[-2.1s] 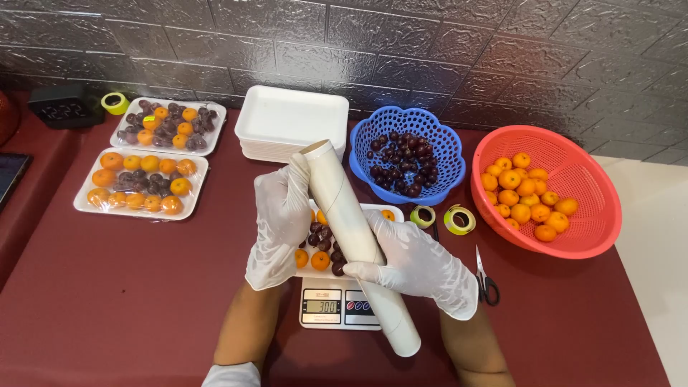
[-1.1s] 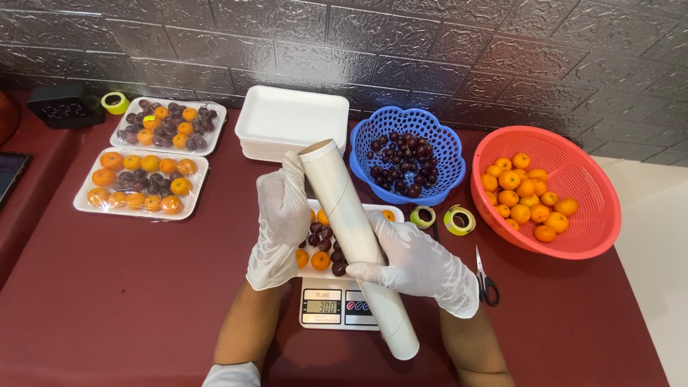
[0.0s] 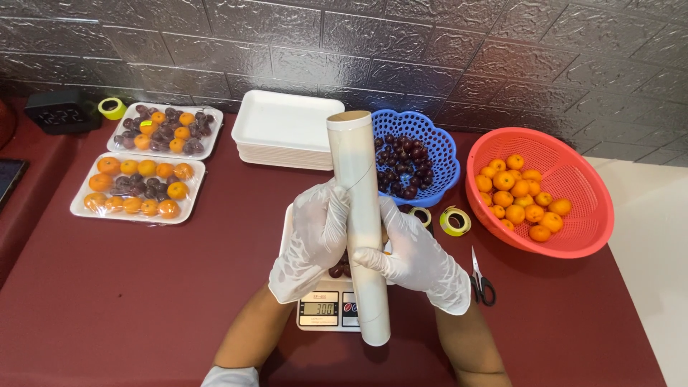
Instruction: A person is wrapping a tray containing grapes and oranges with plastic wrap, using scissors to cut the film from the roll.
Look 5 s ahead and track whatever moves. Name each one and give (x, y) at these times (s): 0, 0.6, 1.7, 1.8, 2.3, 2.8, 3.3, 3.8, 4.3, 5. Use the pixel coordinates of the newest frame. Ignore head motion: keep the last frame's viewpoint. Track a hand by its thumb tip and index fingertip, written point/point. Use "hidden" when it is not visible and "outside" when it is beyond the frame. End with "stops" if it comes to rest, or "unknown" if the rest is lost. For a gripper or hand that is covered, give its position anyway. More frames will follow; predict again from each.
roll of plastic wrap: (362, 228) (371, 217) (384, 215) (386, 216) (387, 221) (400, 207) (404, 209) (402, 211) (405, 210) (400, 206)
left hand: (345, 187)/(348, 215) (366, 200)/(359, 209) (392, 218)/(385, 206) (393, 222)/(388, 198) (398, 229)/(398, 182) (416, 238)/(404, 174) (417, 251)/(408, 172) (410, 271)/(408, 180) (410, 288)/(411, 180) (390, 260)/(405, 182)
right hand: (350, 252)/(359, 204) (365, 243)/(369, 191) (378, 240)/(373, 188) (383, 248)/(377, 190) (393, 243)/(374, 188) (410, 232)/(392, 184) (422, 231)/(396, 178) (420, 236)/(394, 179) (423, 233)/(392, 177) (420, 233)/(388, 183)

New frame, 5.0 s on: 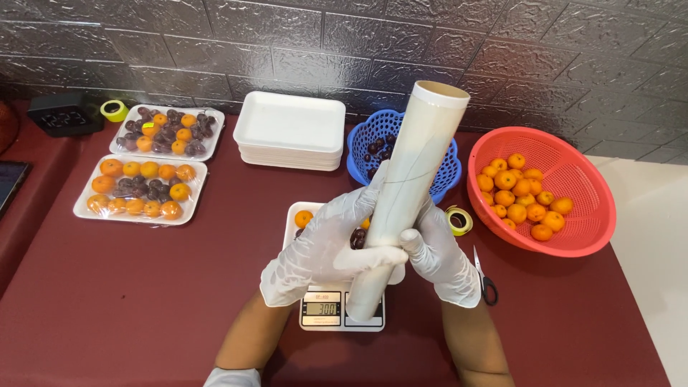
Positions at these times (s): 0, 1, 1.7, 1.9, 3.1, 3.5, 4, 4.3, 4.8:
roll of plastic wrap: (401, 204) (402, 208) (407, 208) (421, 201) (452, 178) stops
left hand: (391, 258)/(406, 181) (397, 221)/(401, 178) (412, 277)/(413, 180) (405, 240)/(397, 159) (414, 272)/(408, 235) (415, 266)/(411, 229) (415, 287)/(405, 242) (418, 278)/(414, 232) (405, 304)/(405, 232)

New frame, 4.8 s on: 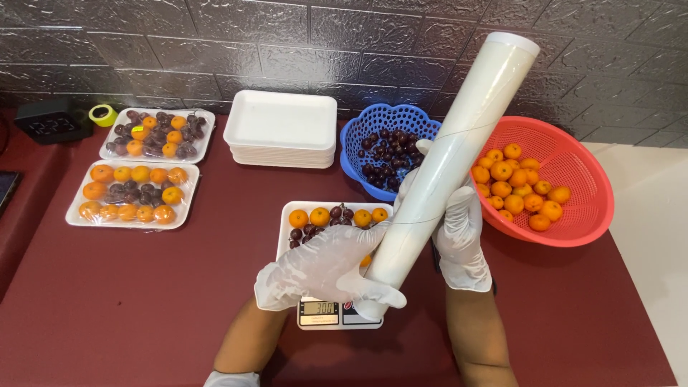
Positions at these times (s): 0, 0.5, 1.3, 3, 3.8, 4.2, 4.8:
roll of plastic wrap: (440, 178) (441, 177) (442, 179) (404, 188) (389, 199) (358, 238) (364, 244)
left hand: (396, 305)/(395, 231) (402, 320)/(411, 223) (401, 323)/(404, 233) (405, 257)/(379, 237) (385, 245)/(368, 229) (329, 194)/(318, 202) (320, 193)/(322, 207)

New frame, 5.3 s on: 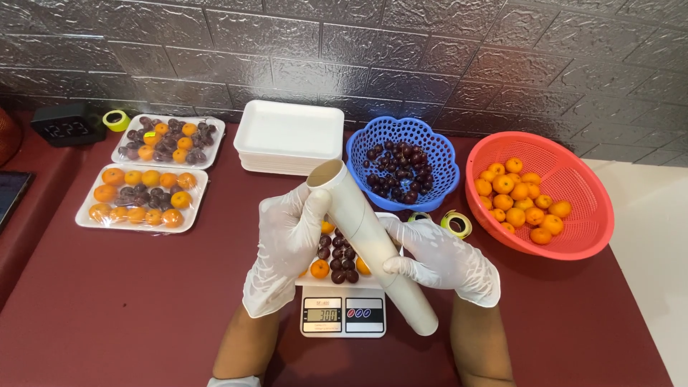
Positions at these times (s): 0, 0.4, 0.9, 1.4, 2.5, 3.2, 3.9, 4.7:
roll of plastic wrap: (373, 248) (374, 249) (354, 258) (371, 268) (355, 271) (348, 281) (346, 287) (344, 271)
left hand: (325, 189)/(337, 208) (328, 198)/(338, 207) (372, 235)/(364, 199) (411, 256)/(394, 202) (401, 244)/(380, 190) (394, 230)/(388, 209) (398, 244)/(395, 204) (357, 207)/(350, 182)
right hand: (376, 267)/(364, 224) (382, 265)/(360, 220) (383, 253)/(368, 241) (415, 210)/(428, 203) (421, 205)/(425, 219) (408, 208)/(417, 222) (398, 203)/(408, 213) (355, 240)/(349, 230)

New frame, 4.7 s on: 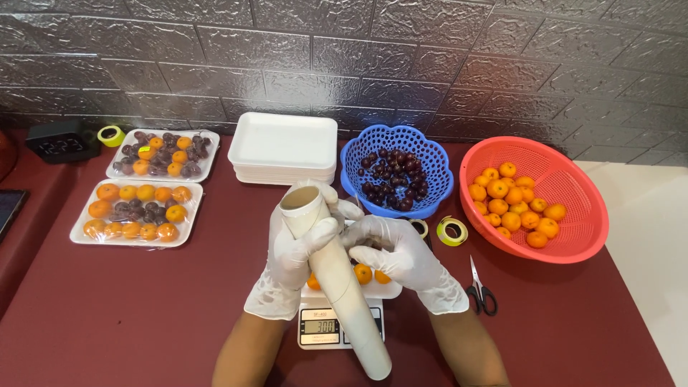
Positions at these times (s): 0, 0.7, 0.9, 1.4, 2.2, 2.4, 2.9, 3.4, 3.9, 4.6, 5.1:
roll of plastic wrap: (338, 283) (322, 289) (322, 287) (308, 273) (304, 274) (298, 271) (289, 265) (289, 266) (280, 262) (281, 260) (267, 255)
left hand: (347, 219)/(340, 194) (336, 210)/(328, 186) (331, 210)/(323, 185) (300, 200)/(295, 175) (293, 197)/(289, 171) (283, 195)/(279, 170) (262, 193)/(256, 170) (265, 191)/(257, 168) (242, 188)/(234, 166) (240, 188)/(230, 166) (213, 188)/(202, 166)
right hand: (348, 251)/(342, 241) (347, 249)/(341, 250) (351, 247)/(344, 247) (332, 269)/(326, 255) (336, 260)/(326, 258) (334, 267)/(323, 257) (329, 274)/(323, 268) (335, 273)/(326, 273) (328, 283)/(320, 273) (336, 276)/(331, 278) (333, 290)/(320, 270)

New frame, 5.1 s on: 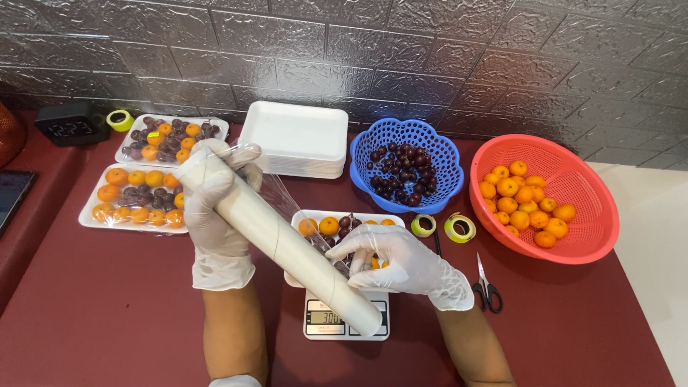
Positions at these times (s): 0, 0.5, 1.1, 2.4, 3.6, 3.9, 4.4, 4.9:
roll of plastic wrap: (281, 243) (276, 240) (272, 237) (260, 229) (504, 190) (499, 190) (469, 184) (449, 171)
left hand: (229, 174)/(218, 152) (226, 174)/(216, 152) (215, 169)/(207, 149) (211, 166)/(187, 143) (543, 223)/(566, 170) (564, 231)/(550, 164) (484, 236)/(484, 175) (446, 212)/(436, 151)
right hand: (345, 281)/(332, 260) (347, 276)/(340, 275) (349, 275)/(339, 269) (354, 261)/(350, 262) (370, 238)/(364, 207) (373, 220)/(375, 189) (391, 205)/(406, 175) (423, 202)/(437, 172)

